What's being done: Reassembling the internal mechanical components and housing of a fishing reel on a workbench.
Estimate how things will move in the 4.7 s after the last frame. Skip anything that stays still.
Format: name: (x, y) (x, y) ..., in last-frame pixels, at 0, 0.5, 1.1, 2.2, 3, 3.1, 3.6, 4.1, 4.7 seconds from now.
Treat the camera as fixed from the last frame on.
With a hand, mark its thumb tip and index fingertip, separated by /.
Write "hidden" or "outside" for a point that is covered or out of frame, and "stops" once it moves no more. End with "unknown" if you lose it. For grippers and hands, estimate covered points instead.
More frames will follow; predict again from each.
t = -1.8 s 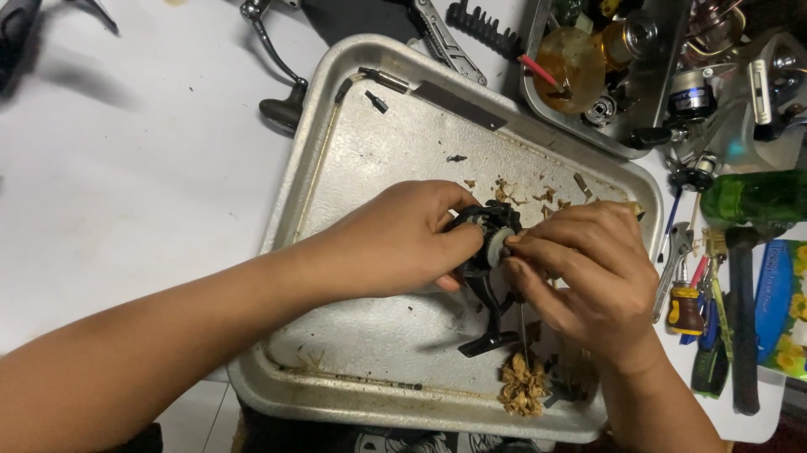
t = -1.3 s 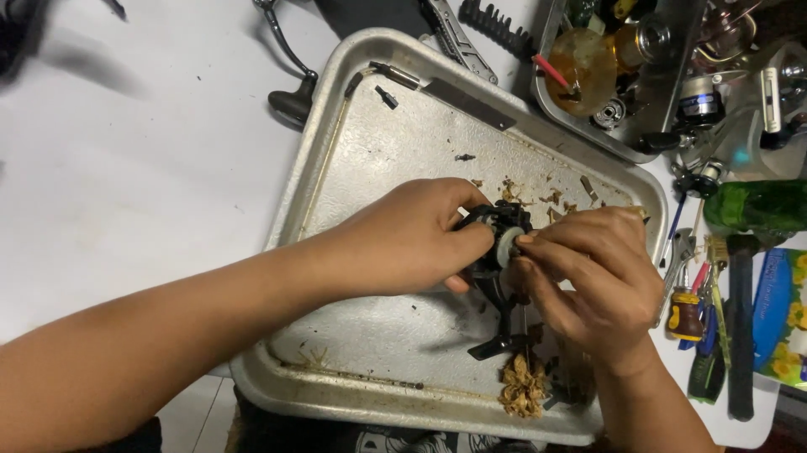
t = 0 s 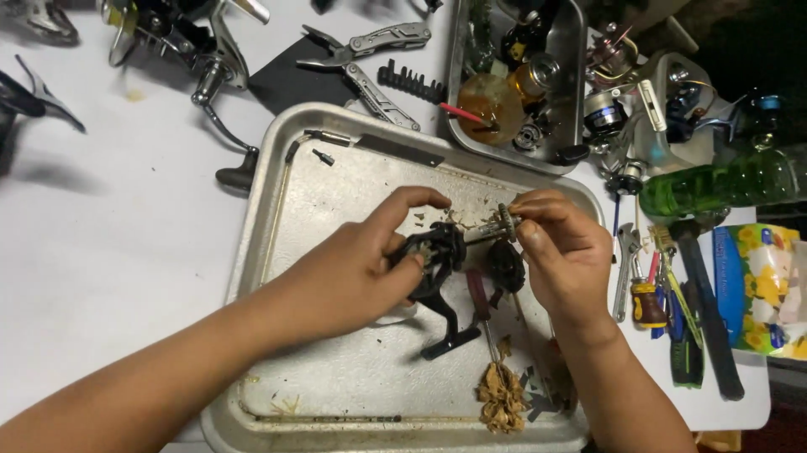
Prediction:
black fishing reel body: (431, 260) (438, 286) (428, 248) (428, 254) (425, 252) (422, 250) (422, 250) (422, 249) (411, 204)
silver drive gear with axle: (507, 223) (498, 228) (491, 244) (442, 251) (439, 250) (435, 248) (431, 245) (432, 242) (415, 198)
left hand: (424, 261)/(448, 212) (435, 287)/(471, 226) (419, 240)/(416, 180) (424, 250)/(433, 213) (421, 244)/(441, 222) (417, 242)/(422, 213) (415, 241)/(429, 220) (435, 249)/(449, 239) (411, 205)/(382, 165)
right hand: (522, 226)/(519, 215) (513, 229)/(508, 221) (501, 250)/(502, 243) (453, 258)/(456, 250) (448, 255)/(454, 254) (442, 250)/(449, 245) (440, 249)/(445, 242) (435, 248)/(446, 239) (464, 263)/(494, 209)

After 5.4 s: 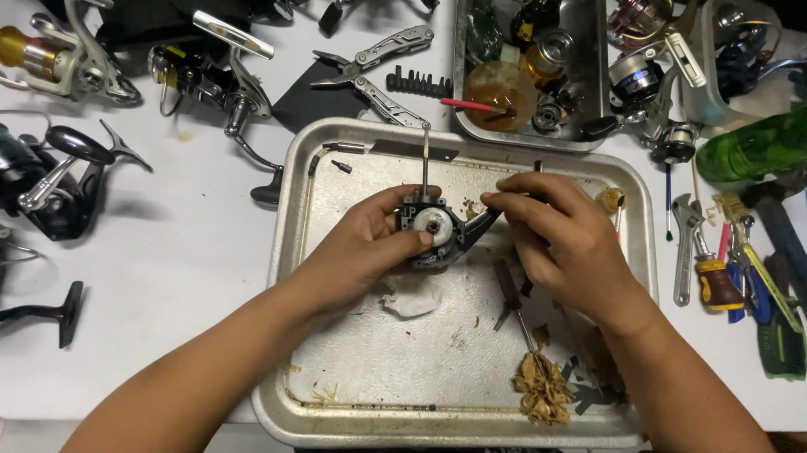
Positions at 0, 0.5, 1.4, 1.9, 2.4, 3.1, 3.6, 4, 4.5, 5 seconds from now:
black fishing reel body: (432, 234) (424, 233) (445, 235) (442, 238) (440, 241) (429, 228) (427, 206) (415, 186) (424, 194) (428, 189)
silver drive gear with axle: (432, 226) (437, 233) (458, 236) (454, 238) (453, 242) (432, 227) (422, 203) (412, 180) (421, 195) (425, 193)
left hand: (434, 245)/(441, 195) (440, 251)/(444, 206) (443, 263)/(443, 207) (443, 267)/(442, 213) (441, 265)/(442, 217) (432, 240)/(435, 198) (420, 212)/(429, 158) (402, 179)/(421, 138) (435, 203)/(430, 152) (439, 205)/(431, 149)
right hand: (513, 212)/(488, 198) (439, 252)/(446, 229) (463, 242)/(467, 229) (464, 248)/(458, 236) (455, 249)/(465, 236) (647, 187)/(666, 147) (688, 243)/(694, 189) (683, 214)/(697, 182) (664, 215)/(676, 196) (672, 212)/(683, 192)

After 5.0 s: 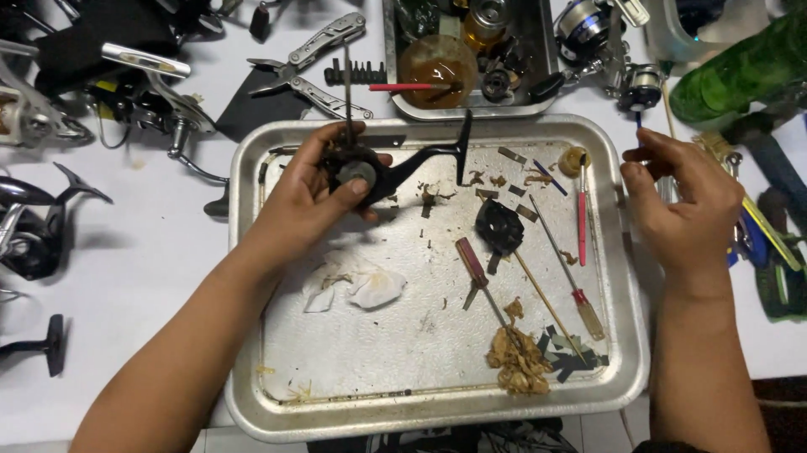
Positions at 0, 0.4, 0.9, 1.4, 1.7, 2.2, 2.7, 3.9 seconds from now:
black fishing reel body: (359, 174) (347, 162) (347, 166) (341, 170) (335, 158) (323, 153) (311, 153) (326, 155)
silver drive gear with axle: (357, 177) (345, 166) (343, 165) (341, 164) (340, 164) (320, 149) (311, 147) (323, 148)
black reel side cover: (499, 226) (499, 226) (499, 226) (499, 226) (499, 226) (499, 226) (499, 226) (462, 224)
left hand: (367, 188)/(361, 132) (357, 180)/(344, 118) (369, 196)/(355, 136) (369, 202)/(356, 146) (351, 172)/(331, 133) (328, 153)/(316, 114) (316, 146)/(305, 114) (303, 142)/(313, 117)
right hand: (630, 158)/(640, 135) (618, 160)/(667, 88) (387, 159)/(371, 149) (500, 134)/(542, 166) (647, 82)/(660, 42) (630, 74)/(626, 55) (487, 169)/(474, 150) (486, 216)/(461, 216)

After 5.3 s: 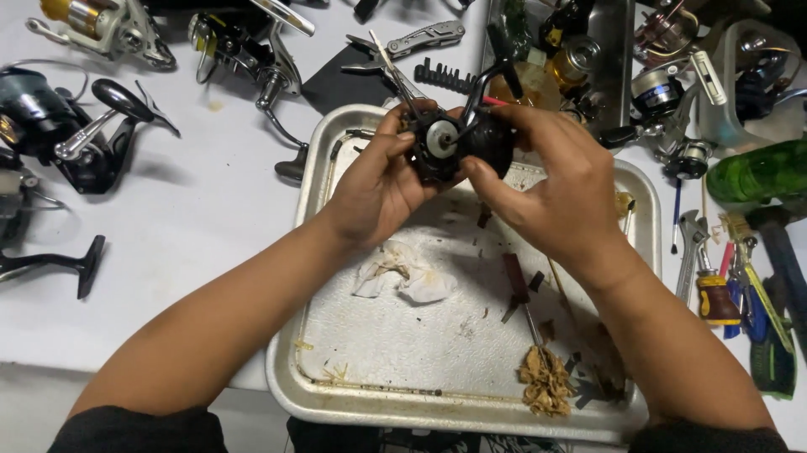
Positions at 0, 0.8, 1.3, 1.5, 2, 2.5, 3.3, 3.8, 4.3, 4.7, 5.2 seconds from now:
black fishing reel body: (439, 145) (438, 143) (448, 152) (457, 160) (481, 194) (482, 200) (538, 224) (541, 230) (439, 155) (421, 156) (423, 128)
black reel side cover: (488, 143) (449, 148) (454, 153) (464, 164) (486, 201) (486, 205) (548, 228) (548, 236) (445, 161) (427, 162) (427, 136)
left hand: (414, 134)/(436, 113) (449, 161)/(440, 114) (455, 172)/(446, 124) (465, 177)/(465, 117) (485, 233)/(496, 151) (480, 226)/(485, 166) (464, 214)/(497, 157) (526, 227)/(538, 211) (461, 160)/(484, 131) (438, 162)/(455, 147) (430, 134)/(442, 111)
right hand: (467, 164)/(495, 113) (441, 167)/(468, 123) (478, 167)/(474, 133) (481, 174)/(480, 150) (505, 214)/(509, 196) (506, 213)/(503, 201) (576, 208)/(547, 174) (564, 211)/(522, 183) (549, 171)/(550, 154) (586, 157)/(580, 154) (654, 215)/(645, 188)

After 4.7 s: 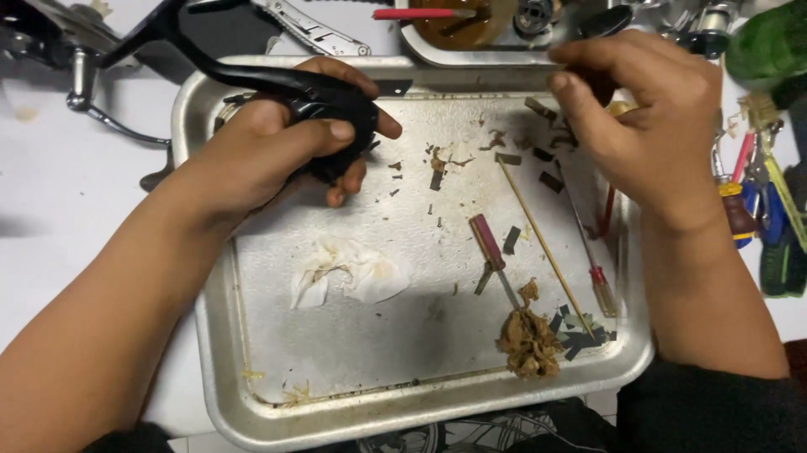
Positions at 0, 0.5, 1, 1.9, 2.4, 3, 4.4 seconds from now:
black fishing reel body: (322, 123) (306, 86) (300, 86) (308, 121) (314, 114) stops
black reel side cover: (332, 132) (312, 97) (307, 95) (320, 130) (326, 123) stops
small gold and black end cap: hidden hidden hidden (451, 53) (379, 75) (385, 87) (377, 91)
left hand: (346, 128)/(369, 95) (315, 96)/(332, 45) (306, 84)/(327, 34) (327, 135)/(363, 49) (337, 137)/outside stops
right hand: (559, 66)/(551, 60) (659, 130)/(645, 93) outside (462, 68)/(469, 51) (396, 77)/(377, 52) (402, 97)/(389, 62) (399, 116)/(387, 60)

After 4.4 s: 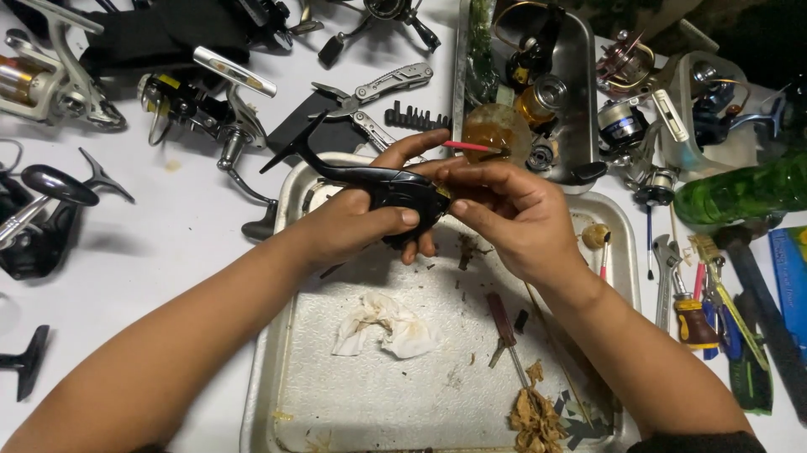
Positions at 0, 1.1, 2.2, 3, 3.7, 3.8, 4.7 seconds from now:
black reel side cover: (410, 209) (409, 210) (408, 212) (408, 209) (410, 212) (410, 211) (411, 225)
small gold and black end cap: (444, 194) (446, 191) (442, 198) (454, 195) (445, 206) (444, 205) (443, 213)
left hand: (420, 218)/(443, 135) (420, 221)/(445, 137) (422, 220)/(443, 136) (418, 217)/(440, 132) (419, 218)/(441, 135) (420, 218)/(441, 135) (425, 231)/(443, 195)
right hand: (457, 212)/(454, 176) (461, 206)/(456, 182) (455, 215)/(451, 189) (463, 209)/(459, 181) (450, 219)/(449, 191) (448, 220)/(449, 191) (615, 127)/(629, 85)

